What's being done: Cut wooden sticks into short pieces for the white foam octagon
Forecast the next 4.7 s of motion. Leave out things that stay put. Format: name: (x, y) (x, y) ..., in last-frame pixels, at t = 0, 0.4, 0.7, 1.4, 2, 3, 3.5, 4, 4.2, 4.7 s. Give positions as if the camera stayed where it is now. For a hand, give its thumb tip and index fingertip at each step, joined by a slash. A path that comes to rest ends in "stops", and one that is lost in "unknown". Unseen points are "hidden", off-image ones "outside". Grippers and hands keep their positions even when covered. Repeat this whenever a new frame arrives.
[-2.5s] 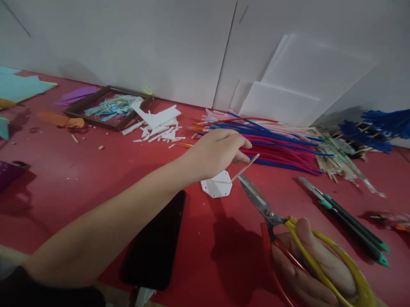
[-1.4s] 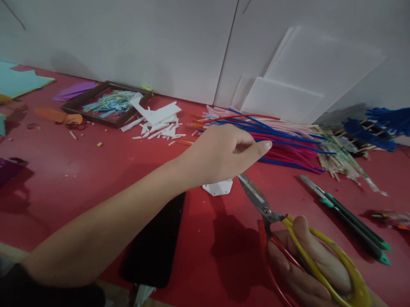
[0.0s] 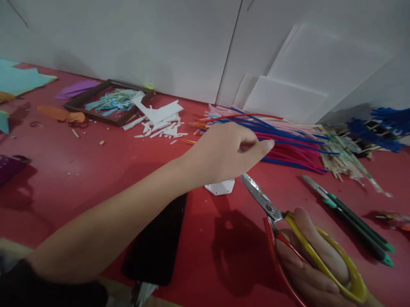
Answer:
scissors with red and yellow handles: (282, 225) (282, 224) (281, 224) (283, 224) (282, 224) (310, 219) (329, 215) (301, 225) (291, 228) (281, 227)
wooden stick: hidden hidden hidden hidden hidden hidden (305, 142) (273, 165) (269, 174) (259, 186)
left hand: (272, 145)/(247, 168) (272, 144)/(247, 168) (271, 143)/(244, 166) (272, 145)/(245, 166) (269, 146)/(251, 163) (232, 199)/(226, 182) (241, 168)/(242, 161) (247, 175)/(242, 173) (249, 184)/(242, 181) (242, 197)/(228, 197)
right hand: (282, 220)/(276, 272) (287, 219)/(282, 260) (284, 216)/(286, 259) (288, 216)/(298, 260) (291, 216)/(283, 261) unknown

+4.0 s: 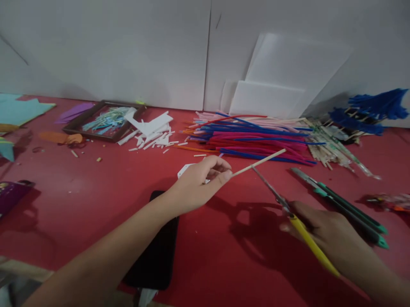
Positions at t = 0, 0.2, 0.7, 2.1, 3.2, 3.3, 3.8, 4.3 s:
scissors with red and yellow handles: (291, 218) (283, 223) (273, 223) (262, 232) (270, 209) (267, 190) (271, 205) (274, 206)
wooden stick: (255, 165) (251, 173) (243, 185) (247, 213) (267, 180) (268, 162) (283, 177) (285, 174)
left hand: (232, 177)/(229, 175) (234, 185)/(228, 182) (227, 197)/(217, 199) (231, 220)/(227, 220) (234, 190)/(256, 196) (239, 175)/(261, 180) (250, 188)/(258, 188) (245, 187)/(255, 187)

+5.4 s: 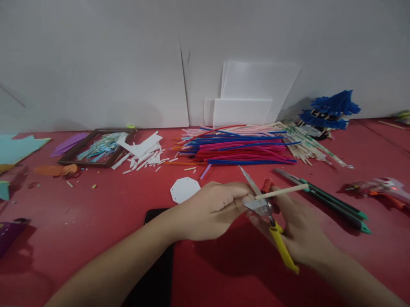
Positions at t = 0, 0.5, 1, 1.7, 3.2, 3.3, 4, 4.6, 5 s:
scissors with red and yellow handles: (272, 218) (273, 218) (270, 218) (280, 223) (268, 214) (269, 215) (269, 215) (273, 218) (269, 215)
wooden stick: (275, 194) (274, 187) (282, 185) (298, 199) (272, 180) (274, 182) (276, 186) (282, 185) (278, 185)
left hand: (254, 200)/(260, 224) (246, 201)/(261, 216) (240, 200)/(253, 207) (261, 207)/(267, 230) (245, 191)/(254, 204) (245, 190)/(254, 203) (245, 192)/(257, 203) (248, 196)/(254, 204) (242, 193)/(252, 197)
right hand: (251, 211)/(269, 213) (255, 212)/(272, 217) (249, 215)/(261, 210) (259, 216)/(276, 218) (249, 212)/(268, 212) (249, 211)/(271, 214) (248, 213)/(268, 214) (253, 210)/(269, 217) (248, 214)/(260, 210)

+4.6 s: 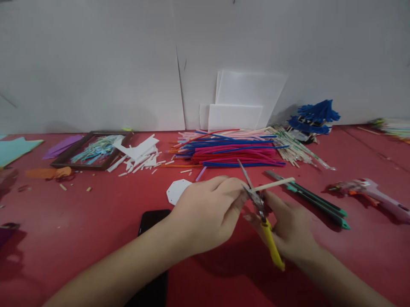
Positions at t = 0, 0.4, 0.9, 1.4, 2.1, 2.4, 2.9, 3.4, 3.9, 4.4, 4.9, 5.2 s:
scissors with red and yellow handles: (263, 217) (260, 215) (257, 213) (259, 214) (260, 216) (259, 215) (261, 216) (261, 217) (256, 211) (259, 212) (260, 214) (260, 215)
wooden stick: (270, 185) (266, 185) (263, 185) (266, 187) (264, 185) (262, 186) (267, 190) (268, 190) (256, 181) (263, 187) (265, 189) (263, 184)
left hand: (239, 196)/(245, 203) (235, 193)/(243, 197) (232, 193)/(242, 201) (232, 197)/(243, 203) (236, 195)/(245, 203) (233, 196)/(241, 202) (230, 200)/(244, 205) (232, 201)/(246, 207) (231, 195)/(241, 196) (227, 195)/(245, 194) (224, 199)/(242, 197) (225, 196)/(241, 192)
right hand: (245, 209)/(260, 216) (241, 213)/(252, 210) (242, 213)/(248, 208) (244, 213)/(250, 207) (239, 214)/(255, 215) (240, 214)/(250, 210) (239, 217)/(249, 209) (241, 216)/(257, 215) (238, 208)/(253, 212) (243, 210)/(253, 209) (243, 211)/(253, 210) (240, 211)/(255, 216)

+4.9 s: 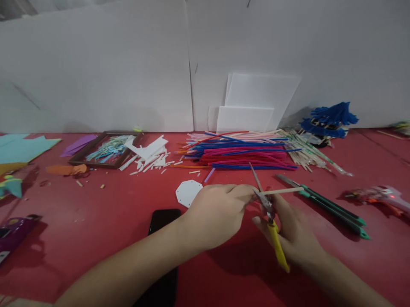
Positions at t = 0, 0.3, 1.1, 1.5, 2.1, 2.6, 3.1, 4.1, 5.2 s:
scissors with red and yellow handles: (270, 217) (272, 218) (269, 217) (274, 218) (273, 216) (265, 207) (260, 205) (264, 209) (264, 209)
wooden stick: (278, 192) (275, 186) (275, 187) (285, 189) (283, 188) (244, 163) (262, 185) (251, 205) hidden
left hand: (235, 200)/(253, 199) (236, 197)/(252, 194) (237, 201)/(249, 201) (245, 200)/(255, 203) (245, 199)/(256, 204) (232, 178)/(237, 187) (242, 190)/(241, 199) (230, 212)/(239, 213) (233, 212)/(239, 210)
right hand: (254, 213)/(263, 212) (251, 213)/(266, 218) (249, 214)/(264, 215) (254, 214)/(275, 219) (253, 217)/(273, 216) (251, 211)/(263, 205) (259, 213)/(266, 217) (256, 210)/(250, 218) (252, 211)/(253, 224)

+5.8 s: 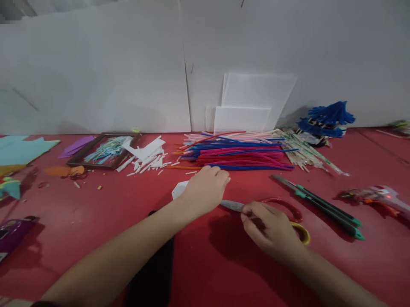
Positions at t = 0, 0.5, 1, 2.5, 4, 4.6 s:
wooden stick: hidden hidden hidden (240, 203) (254, 213) (250, 210)
white foam octagon: (181, 191) (181, 191) (181, 191) (181, 191) (221, 216) (222, 214)
bunch of colorful pipe cleaners: (237, 152) (233, 150) (233, 144) stops
left hand: (225, 179)/(224, 182) (224, 162)/(232, 159) (224, 156)/(230, 155) (218, 177)/(221, 179) (222, 234)/(220, 198) (228, 238)/(227, 204)
right hand: (246, 214)/(245, 221) (242, 213)/(242, 222) (241, 213)/(242, 222) (240, 203)/(237, 198) (246, 212)/(237, 212) (252, 214)/(250, 206)

